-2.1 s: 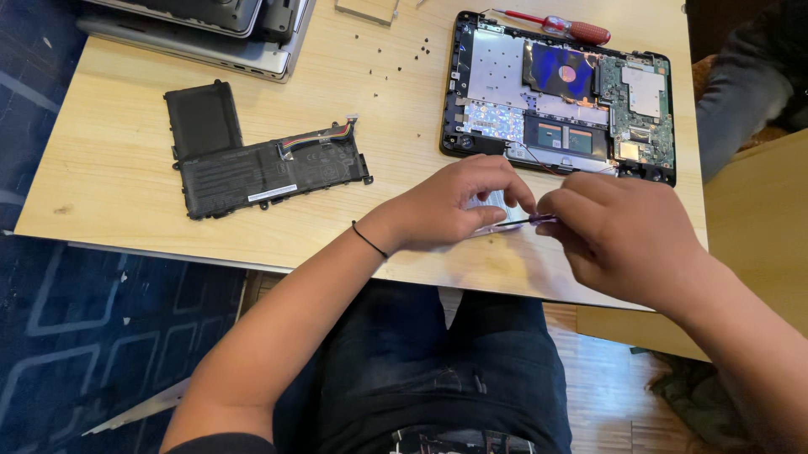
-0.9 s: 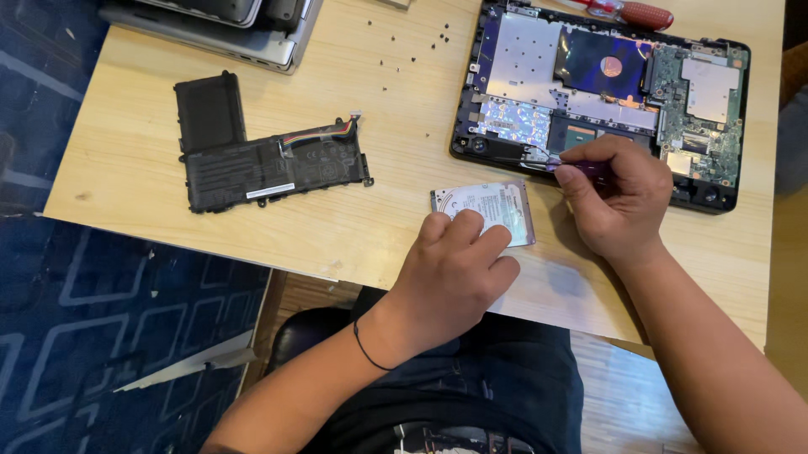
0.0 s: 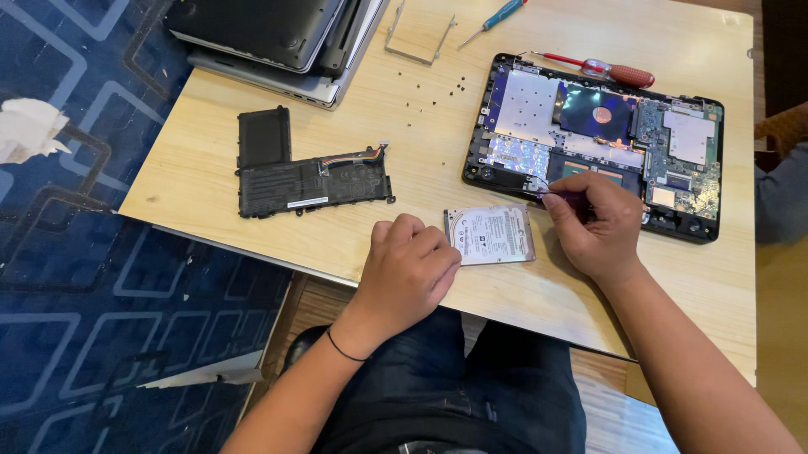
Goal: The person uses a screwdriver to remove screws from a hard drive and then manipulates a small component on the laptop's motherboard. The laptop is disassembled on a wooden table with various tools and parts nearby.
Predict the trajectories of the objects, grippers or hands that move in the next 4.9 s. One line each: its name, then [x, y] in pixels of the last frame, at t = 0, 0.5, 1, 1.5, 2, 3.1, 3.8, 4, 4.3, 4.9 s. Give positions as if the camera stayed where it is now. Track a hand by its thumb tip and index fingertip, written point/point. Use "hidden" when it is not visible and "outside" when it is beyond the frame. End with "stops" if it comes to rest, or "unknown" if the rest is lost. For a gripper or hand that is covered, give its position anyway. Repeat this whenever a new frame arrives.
small purple-handled screwdriver: [543, 193] [544, 193] [544, 193] [546, 189] [542, 192] [542, 194] [542, 195] [542, 196] [542, 196] [560, 196]
left hand: [454, 260]/[452, 264] [450, 260]/[446, 271] [451, 263]/[450, 265] [446, 255]/[454, 254] [451, 260]/[454, 257] [453, 267]/[453, 258] [449, 265]/[449, 274] [445, 274]/[445, 283] [444, 278]/[440, 291] [444, 275]/[445, 282]

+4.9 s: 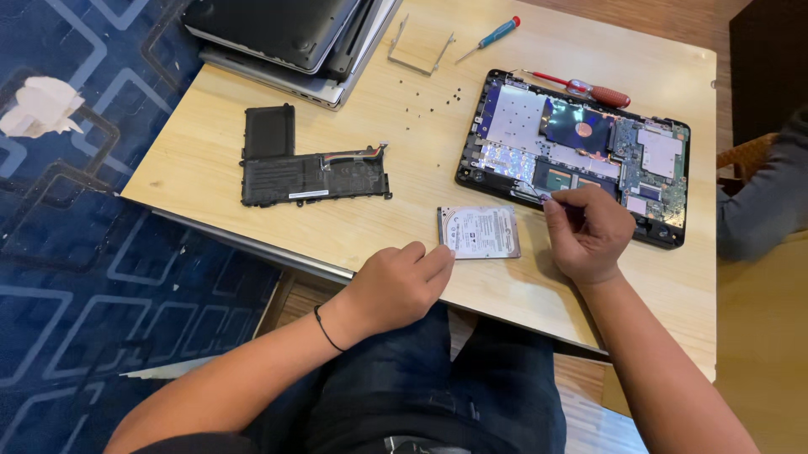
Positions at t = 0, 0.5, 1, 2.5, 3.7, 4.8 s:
small purple-handled screwdriver: [545, 198] [541, 200] [543, 198] [526, 205] [533, 199] [533, 199]
left hand: [437, 264]/[437, 273] [434, 266]/[434, 269] [439, 264]/[436, 269] [444, 242]/[450, 236] [446, 248]/[446, 248] [444, 250]/[446, 247]
right hand: [544, 200]/[551, 198] [540, 200]/[546, 198] [543, 197]/[550, 195] [530, 206]/[527, 201] [536, 198]/[536, 197] [537, 197]/[538, 196]

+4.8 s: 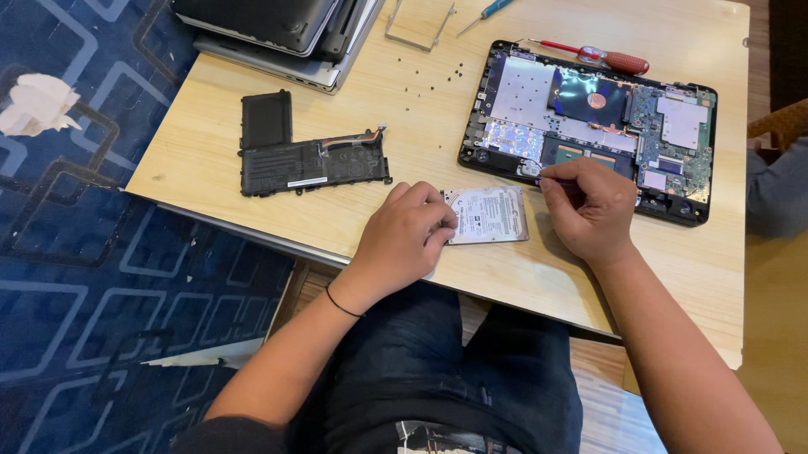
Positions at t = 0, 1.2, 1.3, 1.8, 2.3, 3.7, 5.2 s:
small purple-handled screwdriver: [539, 178] [540, 177] [539, 178] [541, 176] [539, 179] [549, 181] [493, 230]
left hand: [445, 234]/[447, 231] [447, 240]/[444, 241] [447, 243]/[447, 240] [447, 242]/[442, 254] [445, 239]/[443, 249] [444, 236]/[447, 244] [445, 238]/[445, 238]
right hand: [543, 176]/[544, 175] [543, 176]/[542, 175] [545, 176]/[543, 174] [544, 175]/[542, 171] [545, 182]/[540, 181] [551, 177]/[551, 177] [494, 223]/[494, 225]

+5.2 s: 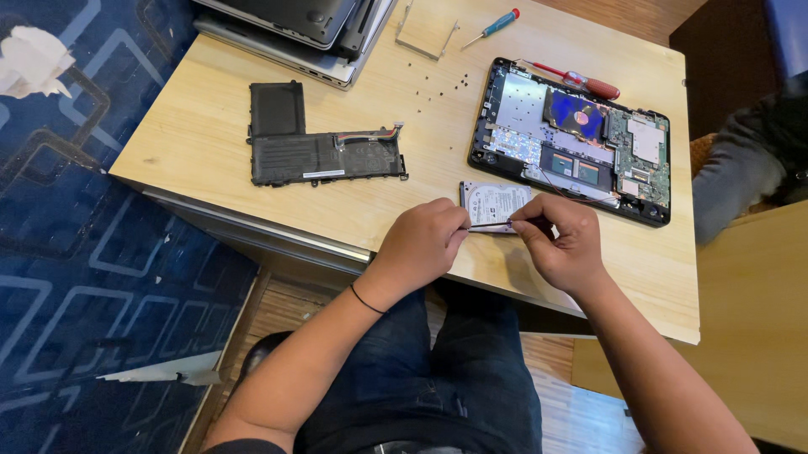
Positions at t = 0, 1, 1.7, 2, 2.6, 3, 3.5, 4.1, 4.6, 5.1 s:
small purple-handled screwdriver: [513, 223] [514, 222] [507, 219] [505, 220] [503, 218] [500, 220] [490, 221] [506, 214] [523, 210] [543, 206]
right hand: [514, 217]/[514, 219] [515, 213]/[517, 216] [508, 215]/[505, 222] [508, 214]/[506, 225] [507, 218]/[516, 219] [518, 218]/[511, 218] [509, 216]/[510, 212] [519, 214]/[519, 215] [531, 208]/[532, 209] [555, 204]/[550, 202]

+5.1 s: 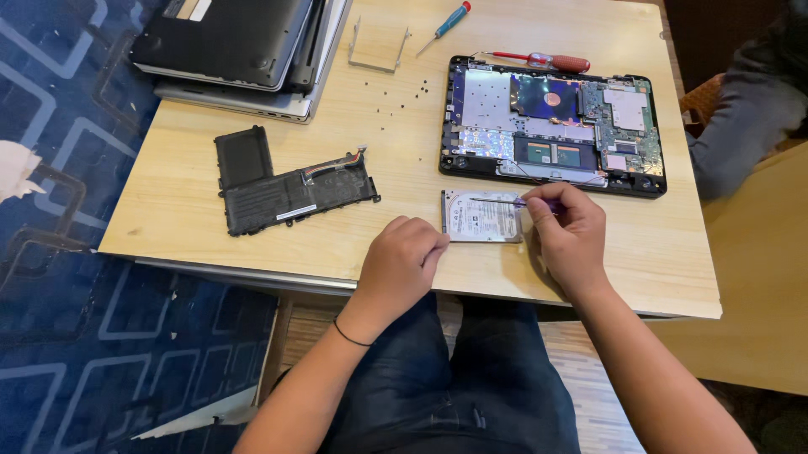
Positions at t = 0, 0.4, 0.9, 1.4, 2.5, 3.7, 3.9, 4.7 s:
small purple-handled screwdriver: [520, 203] [505, 213] [509, 215] [509, 217] [508, 215] [505, 218] [506, 217] [527, 183]
left hand: [440, 244]/[444, 246] [441, 241]/[447, 243] [438, 241]/[443, 249] [443, 242]/[445, 252] [441, 245]/[444, 253] [431, 242]/[452, 233] [443, 240]/[448, 225] [442, 235]/[449, 226]
right hand: [533, 198]/[527, 198] [517, 207]/[513, 207] [521, 210]/[517, 210] [519, 213]/[515, 214] [519, 211]/[516, 211] [515, 213]/[513, 212] [517, 211]/[515, 211] [539, 175]/[539, 182]

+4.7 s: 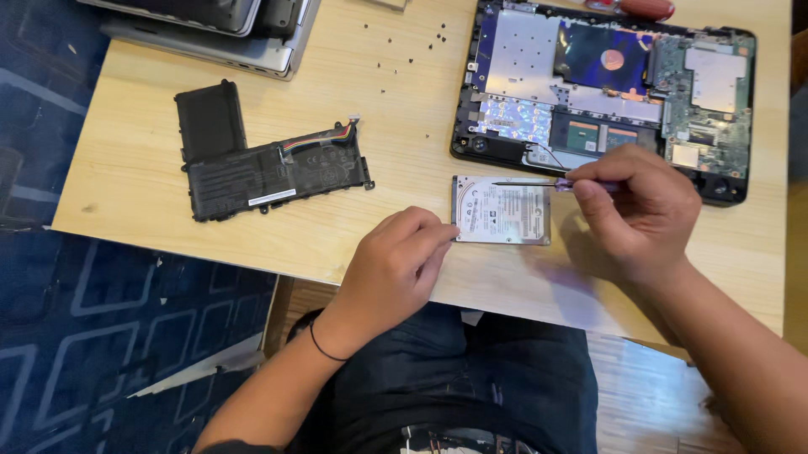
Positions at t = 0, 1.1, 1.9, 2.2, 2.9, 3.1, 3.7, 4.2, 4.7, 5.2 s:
small purple-handled screwdriver: [562, 184] [551, 175] [547, 171] [547, 169] [550, 165] [551, 163] [565, 154] [583, 150] [602, 192] [576, 173]
left hand: [445, 240]/[454, 231] [496, 226]/[507, 220] [501, 230]/[511, 224] [510, 230]/[513, 227] [514, 237]/[502, 254] [510, 239]/[502, 258] [501, 243]/[509, 244] [500, 240]/[516, 240] [495, 232]/[503, 226] [488, 227]/[500, 216]
right hand: [579, 177]/[578, 183] [567, 169]/[563, 165] [566, 168]/[559, 168] [566, 166]/[559, 165] [567, 163]/[561, 164] [567, 161]/[561, 163] [570, 146]/[566, 147] [589, 145]/[584, 146] [607, 185]/[609, 185] [586, 159]/[589, 160]

